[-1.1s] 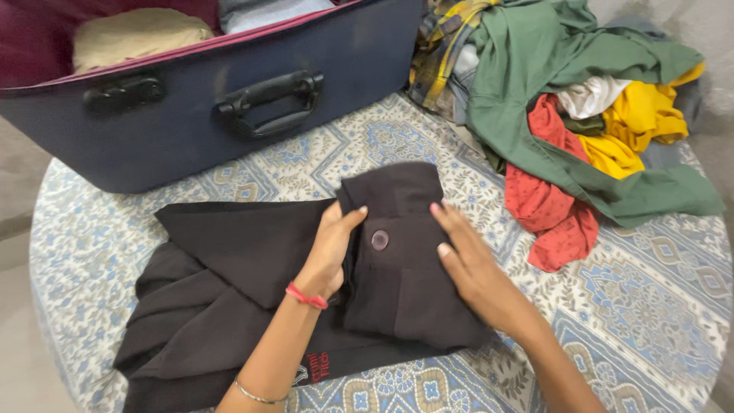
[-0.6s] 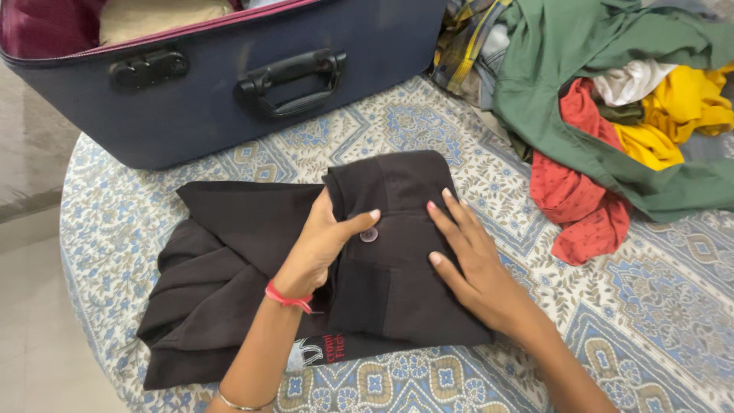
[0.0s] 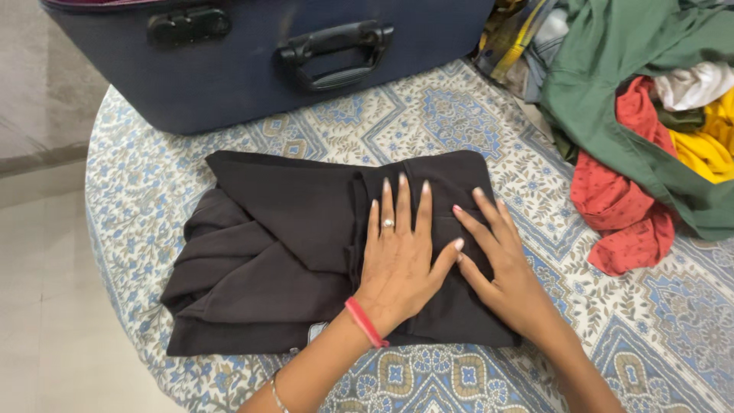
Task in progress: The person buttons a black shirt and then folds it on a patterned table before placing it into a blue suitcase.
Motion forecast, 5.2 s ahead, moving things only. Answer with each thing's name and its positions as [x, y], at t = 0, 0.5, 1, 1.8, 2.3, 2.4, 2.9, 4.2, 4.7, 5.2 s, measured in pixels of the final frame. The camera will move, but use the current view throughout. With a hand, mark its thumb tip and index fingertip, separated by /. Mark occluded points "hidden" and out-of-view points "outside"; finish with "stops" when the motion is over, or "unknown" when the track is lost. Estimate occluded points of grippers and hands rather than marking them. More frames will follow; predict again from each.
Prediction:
black buttoned shirt: [344, 252] [349, 256] [383, 249] [396, 241] [351, 235] [343, 235] [335, 240] [338, 269] [349, 291] [476, 168]
left hand: [455, 236]/[419, 179] [448, 233]/[410, 188] [471, 225]/[436, 175] [409, 196]/[449, 187] [292, 168]/[330, 182] [300, 173]/[318, 170] [335, 199]/[329, 152] [296, 239]/[252, 255] [310, 242]/[265, 242] [308, 107]/[308, 82]
right hand: [458, 259]/[459, 209] [497, 233]/[480, 237] [519, 247]/[518, 211] [472, 223]/[481, 180] [365, 230]/[387, 179] [351, 227]/[368, 176] [331, 232]/[338, 179] [343, 211]/[397, 197] [398, 240]/[398, 220] [557, 183]/[529, 174]

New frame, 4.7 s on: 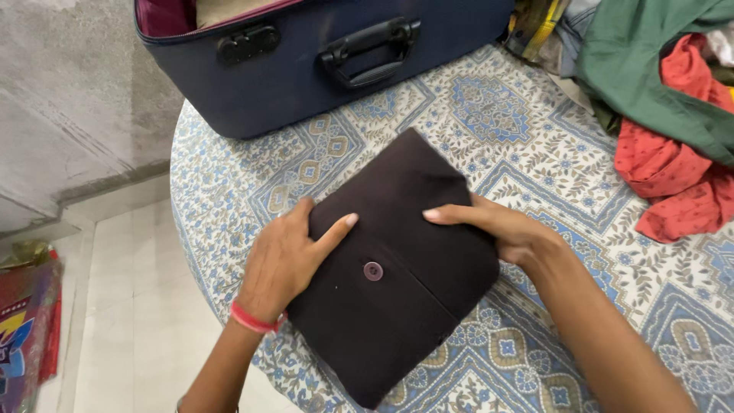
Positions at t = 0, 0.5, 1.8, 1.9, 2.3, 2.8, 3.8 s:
black buttoned shirt: [390, 264] [505, 145] [472, 185] [474, 188] [469, 187] [464, 192] [485, 148]
left hand: [353, 218]/[313, 222] [346, 99]/[344, 78] [402, 139]/[402, 143] [401, 151]/[399, 148] [399, 151]/[397, 141] [395, 152]/[392, 142] [414, 129]/[396, 105]
right hand: [433, 215]/[432, 201] [588, 151]/[560, 146] [562, 181]/[550, 191] [559, 185]/[549, 194] [554, 187]/[552, 185] [551, 193]/[559, 182] [595, 117]/[595, 125]

